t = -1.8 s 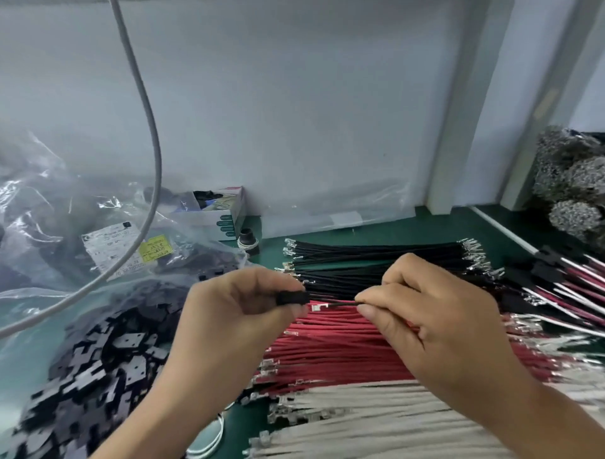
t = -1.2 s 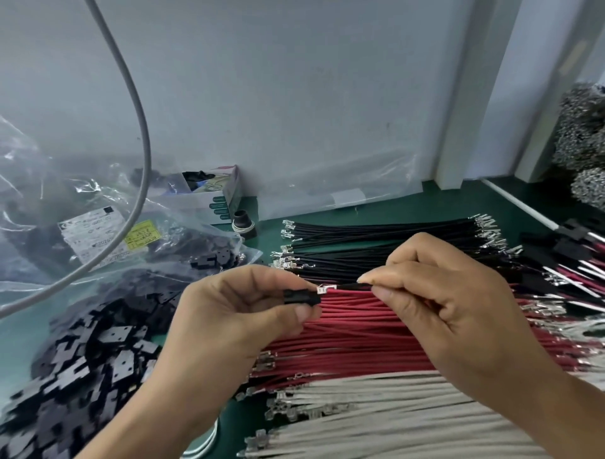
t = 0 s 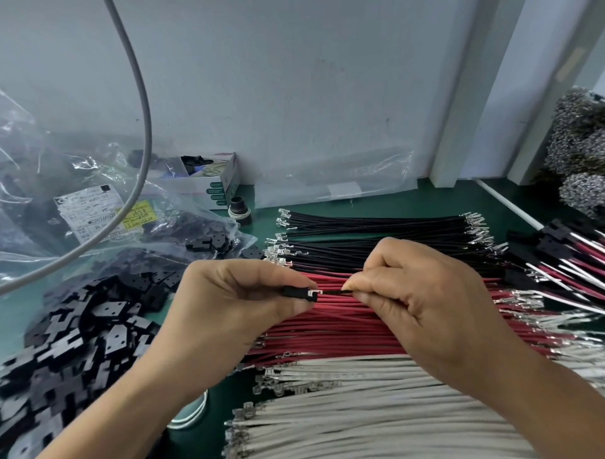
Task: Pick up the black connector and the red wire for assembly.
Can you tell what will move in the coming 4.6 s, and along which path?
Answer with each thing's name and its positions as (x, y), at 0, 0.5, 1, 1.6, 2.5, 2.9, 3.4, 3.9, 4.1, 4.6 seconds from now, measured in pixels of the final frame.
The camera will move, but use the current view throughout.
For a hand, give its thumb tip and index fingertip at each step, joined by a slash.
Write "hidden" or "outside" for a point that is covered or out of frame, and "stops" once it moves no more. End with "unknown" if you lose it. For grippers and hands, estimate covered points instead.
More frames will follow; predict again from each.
black connector housing: (298, 293) (300, 293) (297, 291) (258, 248) (271, 278) (267, 278) (272, 283) (274, 281) (275, 297) (269, 291)
black wire: (337, 292) (330, 293) (323, 291) (321, 266) (320, 267) (322, 268) (325, 269) (319, 281) (316, 285) (310, 297)
red wire: hidden hidden hidden (304, 305) (303, 279) (311, 272) (305, 281) (305, 289) (307, 299) (312, 293)
left hand: (307, 310)/(309, 281) (310, 307)/(312, 280) (308, 303)/(310, 276) (274, 255)/(271, 235) (259, 275)/(274, 272) (255, 274)/(272, 274) (260, 275)/(277, 277) (290, 310)/(283, 267) (289, 315)/(287, 288) (283, 307)/(280, 283)
right hand: (355, 285)/(342, 287) (342, 289)/(329, 293) (328, 279)/(328, 290) (314, 308)/(318, 312) (342, 276)/(320, 265) (347, 274)/(329, 259) (343, 273)/(322, 265) (322, 288)/(314, 282) (319, 291)/(323, 299) (315, 351)/(325, 347)

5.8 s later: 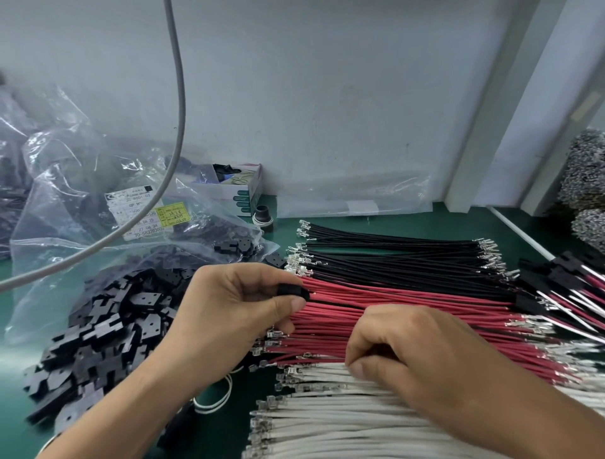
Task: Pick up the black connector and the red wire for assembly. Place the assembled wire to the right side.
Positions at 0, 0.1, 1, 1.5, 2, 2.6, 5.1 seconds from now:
black connector housing: (293, 292) (292, 290) (303, 289) (300, 294) (299, 299) (303, 305) hidden
red wire: (359, 304) (356, 302) (335, 299) hidden hidden hidden hidden
white wire: (340, 373) (344, 347) (338, 295) (331, 302) (329, 308) (328, 309) hidden
left hand: (302, 304)/(303, 283) (303, 303)/(303, 281) (311, 311)/(314, 280) (311, 321)/(312, 292) (313, 315)/(313, 292) (318, 322)/(317, 299) unknown
right hand: (341, 360)/(345, 356) (345, 344)/(343, 336) (350, 293)/(340, 286) (348, 296)/(333, 296) (336, 301)/(328, 303) (337, 298)/(331, 301) (336, 254)/(332, 242)

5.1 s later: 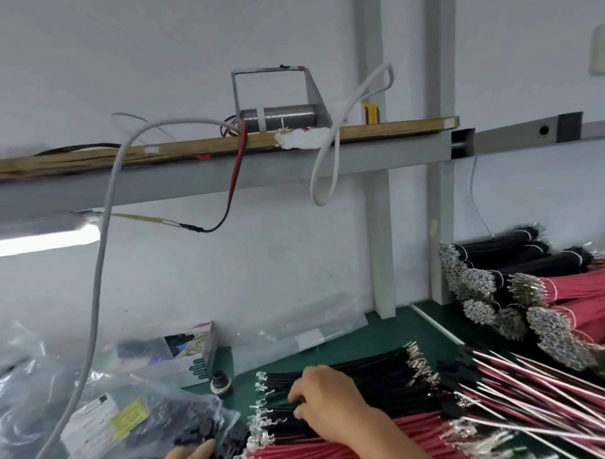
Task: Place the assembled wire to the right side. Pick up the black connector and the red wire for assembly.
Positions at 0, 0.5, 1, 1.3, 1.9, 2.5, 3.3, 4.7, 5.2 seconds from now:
black connector housing: hidden hidden outside outside outside outside outside (228, 450) (235, 448)
black wire: hidden (291, 381) (290, 429) (293, 455) (291, 455) (289, 458) outside (322, 414) (344, 411)
right hand: (293, 407)/(287, 393) (336, 396)/(319, 399) (310, 435)/(302, 429) (323, 444)/(318, 443) (323, 443)/(310, 443) (335, 426)/(305, 431) outside/(288, 456) outside outside

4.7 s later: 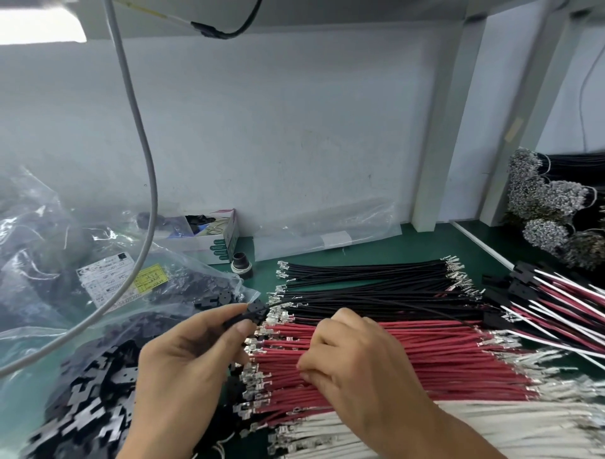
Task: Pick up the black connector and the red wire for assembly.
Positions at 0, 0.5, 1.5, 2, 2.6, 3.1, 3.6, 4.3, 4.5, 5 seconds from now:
black connector housing: (248, 316) (256, 317) (268, 346) (276, 346) (281, 362) (273, 354) stops
black wire: (354, 300) (380, 301) (345, 330) (326, 345) (322, 352) (319, 357) (321, 355) (317, 357) (344, 359) (323, 357)
red wire: (286, 370) (298, 340) (294, 342) (304, 346) (305, 361) (319, 354) (321, 352) (317, 354) (344, 356) (322, 354)
white wire: hidden hidden hidden hidden hidden (318, 452) (318, 401) hidden hidden hidden
white wire: hidden hidden hidden hidden hidden hidden hidden hidden outside (302, 401)
left hand: (253, 332)/(250, 310) (251, 333)/(255, 312) (263, 344)/(279, 337) (284, 366)/(295, 337) (294, 374)/(299, 360) (285, 366)/(286, 349) stops
right hand: (298, 386)/(302, 382) (310, 340)/(308, 340) (324, 335)/(306, 327) (313, 343)/(310, 339) (309, 358)/(312, 361) (315, 442)/(312, 415) (329, 393)/(319, 398) outside/(303, 448) outside (323, 408)/(322, 411)

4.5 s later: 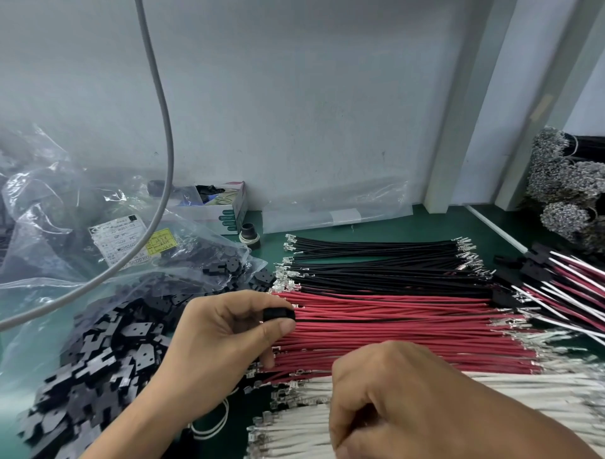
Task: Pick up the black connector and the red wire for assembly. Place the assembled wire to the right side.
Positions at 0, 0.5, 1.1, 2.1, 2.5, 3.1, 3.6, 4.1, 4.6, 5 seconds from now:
black connector housing: (278, 314) (277, 314) (277, 311) (280, 323) (283, 324) (286, 325) (356, 201) (534, 257) (542, 247) hidden
black wire: (350, 323) (328, 320) (327, 320) hidden hidden hidden (420, 208) hidden hidden hidden
red wire: (350, 320) (328, 317) hidden hidden hidden hidden (420, 211) (596, 270) hidden hidden
white wire: (323, 450) (306, 357) (379, 320) (330, 326) (374, 335) (316, 328) (432, 215) outside outside hidden
left hand: (290, 325)/(292, 307) (288, 326)/(292, 308) (289, 326)/(291, 307) (296, 341)/(302, 320) (300, 344)/(303, 325) (298, 339)/(300, 319) (229, 297)/(237, 276) (238, 321)/(237, 314) (234, 336)/(232, 323) (216, 326)/(235, 290)
right hand: (325, 440)/(309, 429) (327, 365)/(326, 368) (348, 315)/(350, 326) (343, 324)/(346, 332) (329, 331)/(329, 334) (321, 314)/(328, 324) (488, 217)/(478, 209) outside/(595, 260) (330, 256)/(325, 248) (333, 252)/(332, 255)

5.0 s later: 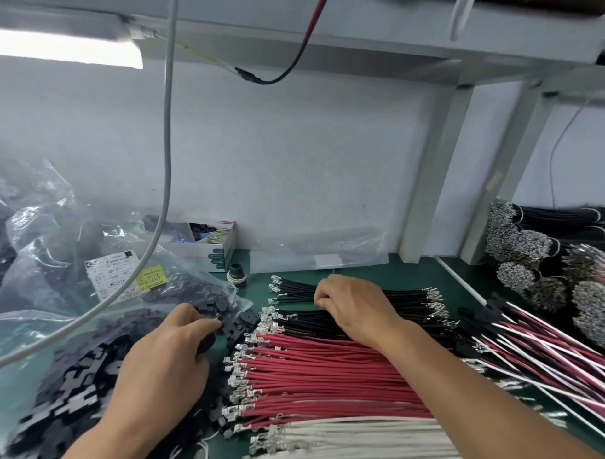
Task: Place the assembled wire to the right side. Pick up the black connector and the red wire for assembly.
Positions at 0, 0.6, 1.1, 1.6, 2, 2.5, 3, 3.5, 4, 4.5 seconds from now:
black connector housing: (206, 341) (222, 314) (257, 352) (261, 357) (267, 356) (267, 362) (269, 365) (273, 367) (252, 340) (247, 333)
black wire: hidden (314, 265) (309, 353) (311, 341) (310, 349) (312, 356) (309, 363) (299, 364) (297, 332) (305, 327)
left hand: (198, 366)/(220, 329) (217, 339)/(227, 304) (269, 366)/(279, 347) (278, 371)/(284, 344) (277, 372)/(282, 349) (279, 376)/(285, 360) (283, 377)/(288, 362) (286, 378)/(292, 359) (262, 346)/(268, 322) (256, 339)/(258, 322)
right hand: (316, 296)/(315, 299) (341, 270)/(322, 259) (327, 346)/(328, 344) (340, 342)/(329, 330) (334, 345)/(322, 338) (331, 349)/(320, 345) (327, 363)/(314, 358) (306, 356)/(307, 362) (297, 363)/(297, 355) (279, 378)/(275, 358)

